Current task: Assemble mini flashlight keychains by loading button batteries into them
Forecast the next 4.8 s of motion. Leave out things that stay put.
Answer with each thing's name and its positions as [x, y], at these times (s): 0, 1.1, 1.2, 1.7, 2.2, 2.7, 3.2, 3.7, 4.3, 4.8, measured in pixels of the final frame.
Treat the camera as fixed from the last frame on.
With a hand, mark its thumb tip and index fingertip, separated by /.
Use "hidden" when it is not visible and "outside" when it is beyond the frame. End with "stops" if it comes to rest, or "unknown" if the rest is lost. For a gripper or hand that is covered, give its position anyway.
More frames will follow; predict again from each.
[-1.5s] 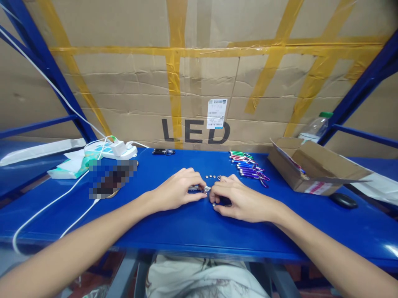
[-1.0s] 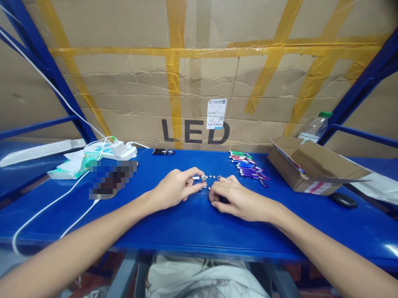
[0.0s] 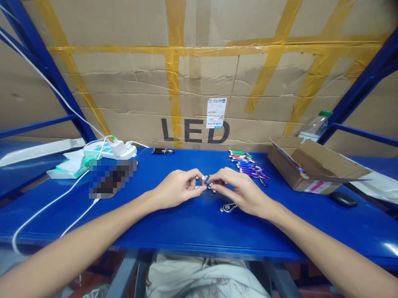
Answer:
silver mini flashlight body: [203, 179] [204, 182] [204, 182] [204, 183] [205, 185] [205, 187] [206, 189] [204, 189] [205, 188] [205, 184]
left hand: [205, 187]/[202, 184] [206, 191]/[204, 187] [206, 191]/[204, 188] [206, 192]/[204, 188] [207, 194]/[204, 190] [207, 195]/[204, 191] [207, 197]/[205, 193] [209, 197]/[203, 196] [207, 196]/[205, 191] [206, 193]/[204, 188]
right hand: [213, 187]/[208, 186] [214, 185]/[213, 183] [214, 185]/[212, 182] [213, 186]/[213, 184] [216, 177]/[213, 177] [218, 178]/[209, 178] [214, 181]/[208, 181] [213, 189]/[204, 187] [215, 185]/[213, 185] [218, 215]/[227, 210]

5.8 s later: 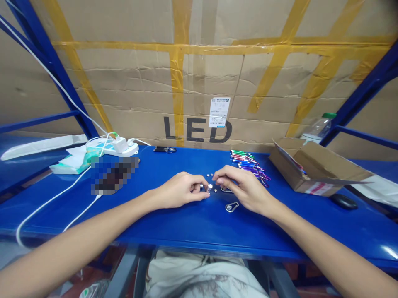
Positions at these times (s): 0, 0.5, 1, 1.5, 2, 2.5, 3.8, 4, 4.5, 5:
left hand: [209, 196]/[207, 191] [210, 196]/[206, 194] [210, 195]/[207, 192] [209, 193]/[206, 191] [209, 192]/[207, 190] [209, 188]/[208, 185] stops
right hand: [218, 179]/[214, 182] [214, 184]/[210, 185] [215, 188]/[211, 186] [213, 193]/[210, 183] [214, 191]/[208, 184] [215, 186]/[212, 183] [217, 180]/[214, 184] stops

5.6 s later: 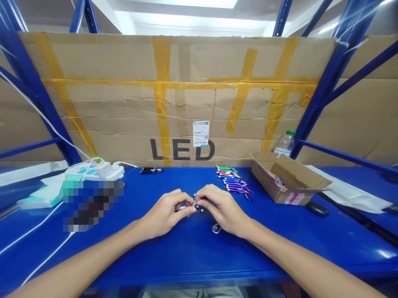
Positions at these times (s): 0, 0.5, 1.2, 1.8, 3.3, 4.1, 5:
silver mini flashlight body: [190, 204] [190, 203] [190, 199] [186, 196] [190, 202] stops
small silver end cap: [215, 228] [215, 228] [215, 228] [214, 228] [198, 201] stops
left hand: [195, 208]/[194, 208] [194, 207]/[193, 208] [192, 204]/[193, 202] [190, 200]/[192, 195] [194, 203]/[196, 203] [190, 206]/[190, 209] [192, 206]/[193, 203]
right hand: [199, 200]/[197, 206] [199, 201]/[197, 205] [206, 189]/[202, 189] [214, 238]/[217, 228] [201, 200]/[201, 203] [193, 203]/[198, 207] [195, 201]/[201, 209]

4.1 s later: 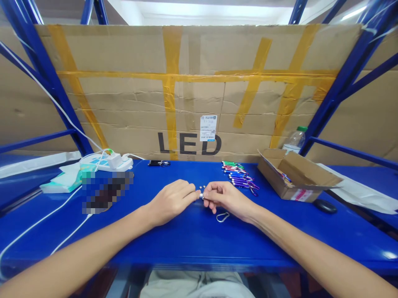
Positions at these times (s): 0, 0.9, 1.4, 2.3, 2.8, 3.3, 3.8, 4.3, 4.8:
silver mini flashlight body: [199, 196] [198, 194] [192, 186] [193, 187] [195, 189] [195, 189] [195, 191] [196, 193] [195, 185]
silver carabiner clip: [223, 217] [223, 217] [218, 207] [211, 189] [209, 187] [208, 184] [206, 189] [205, 189] [205, 185]
small silver end cap: [203, 196] [204, 194] [199, 186] [199, 186] hidden hidden hidden hidden hidden
left hand: [197, 196]/[196, 199] [199, 197]/[200, 194] [196, 187]/[197, 186] [196, 187]/[197, 186] [198, 191]/[200, 189] [198, 191]/[200, 189] [199, 192]/[201, 191] [200, 196]/[202, 193] [197, 187]/[199, 186]
right hand: [201, 193]/[205, 198] [202, 192]/[208, 200] [213, 225]/[219, 215] [210, 190]/[204, 188] [208, 185]/[207, 180] [207, 188]/[208, 184] [205, 195]/[202, 191] [206, 195]/[201, 190] [207, 191]/[200, 189]

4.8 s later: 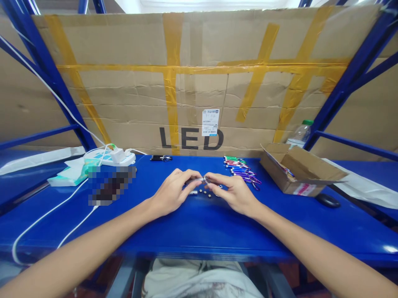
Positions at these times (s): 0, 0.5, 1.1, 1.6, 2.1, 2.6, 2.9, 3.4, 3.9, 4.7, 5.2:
silver mini flashlight body: [197, 180] [198, 184] [200, 181] [197, 179] [198, 180] [198, 180] [199, 184] [201, 204] [201, 209] stops
silver mini flashlight body: [193, 192] [193, 192] [193, 192] [193, 192] [193, 192] [193, 192] [193, 192] hidden hidden [198, 185] [200, 189]
silver carabiner clip: [207, 180] [212, 184] [216, 182] [214, 181] [212, 180] [212, 181] [211, 183] [216, 203] [220, 214] stops
small silver end cap: hidden [207, 185] [209, 180] [206, 180] [206, 181] [206, 181] [206, 185] [210, 206] [210, 210] stops
left hand: [199, 181]/[201, 180] [201, 188]/[201, 185] [197, 180]/[195, 184] [197, 178]/[195, 180] [197, 182]/[196, 180] [197, 181]/[197, 180] [198, 181]/[191, 187] [204, 208]/[196, 206] [196, 194]/[192, 188] [198, 191]/[200, 187] [202, 196]/[204, 191]
right hand: [208, 185]/[202, 183] [214, 178]/[211, 184] [213, 173]/[211, 178] [213, 173]/[211, 175] [213, 174]/[211, 178] [213, 175]/[211, 179] [213, 175]/[213, 182] [206, 191]/[223, 198] [208, 190]/[211, 193] [210, 189]/[212, 191] [208, 184]/[210, 185]

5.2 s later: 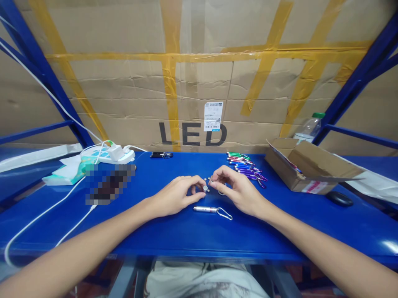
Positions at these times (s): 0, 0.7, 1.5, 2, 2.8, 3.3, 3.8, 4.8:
silver mini flashlight body: [203, 188] [204, 189] [204, 187] [202, 184] [205, 189] [204, 188] [199, 179] [203, 185]
left hand: [205, 195]/[207, 190] [207, 197]/[206, 192] [205, 193]/[204, 189] [202, 189]/[201, 187] [205, 195]/[206, 191] [205, 193]/[204, 190] [201, 185]/[199, 184] [206, 192]/[205, 190]
right hand: [212, 183]/[214, 183] [209, 189]/[209, 190] [218, 180]/[211, 185] [211, 193]/[211, 194] [210, 189]/[208, 192] [212, 186]/[208, 188] [208, 195]/[205, 195] [210, 186]/[206, 188]

